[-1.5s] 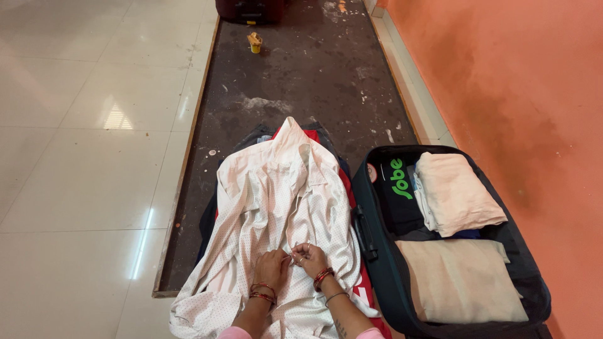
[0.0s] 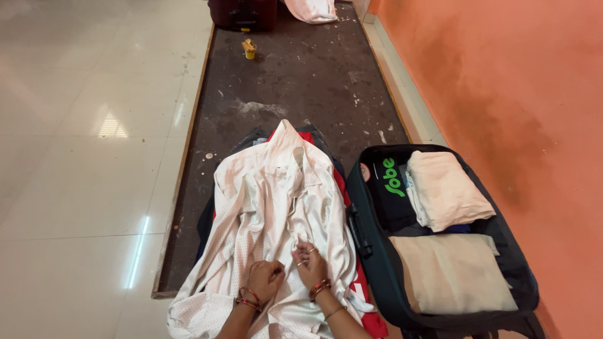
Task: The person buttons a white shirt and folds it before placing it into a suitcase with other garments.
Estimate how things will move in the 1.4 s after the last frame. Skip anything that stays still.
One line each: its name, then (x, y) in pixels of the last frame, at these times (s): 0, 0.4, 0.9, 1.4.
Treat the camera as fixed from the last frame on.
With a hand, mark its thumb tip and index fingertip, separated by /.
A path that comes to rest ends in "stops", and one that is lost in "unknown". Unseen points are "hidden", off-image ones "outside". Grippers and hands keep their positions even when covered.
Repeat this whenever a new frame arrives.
left hand: (283, 273)/(283, 272) (290, 270)/(287, 271) (282, 293)/(283, 287) (290, 294)/(286, 292)
right hand: (294, 253)/(298, 247) (284, 279)/(293, 259) (293, 286)/(294, 272) (288, 291)/(291, 287)

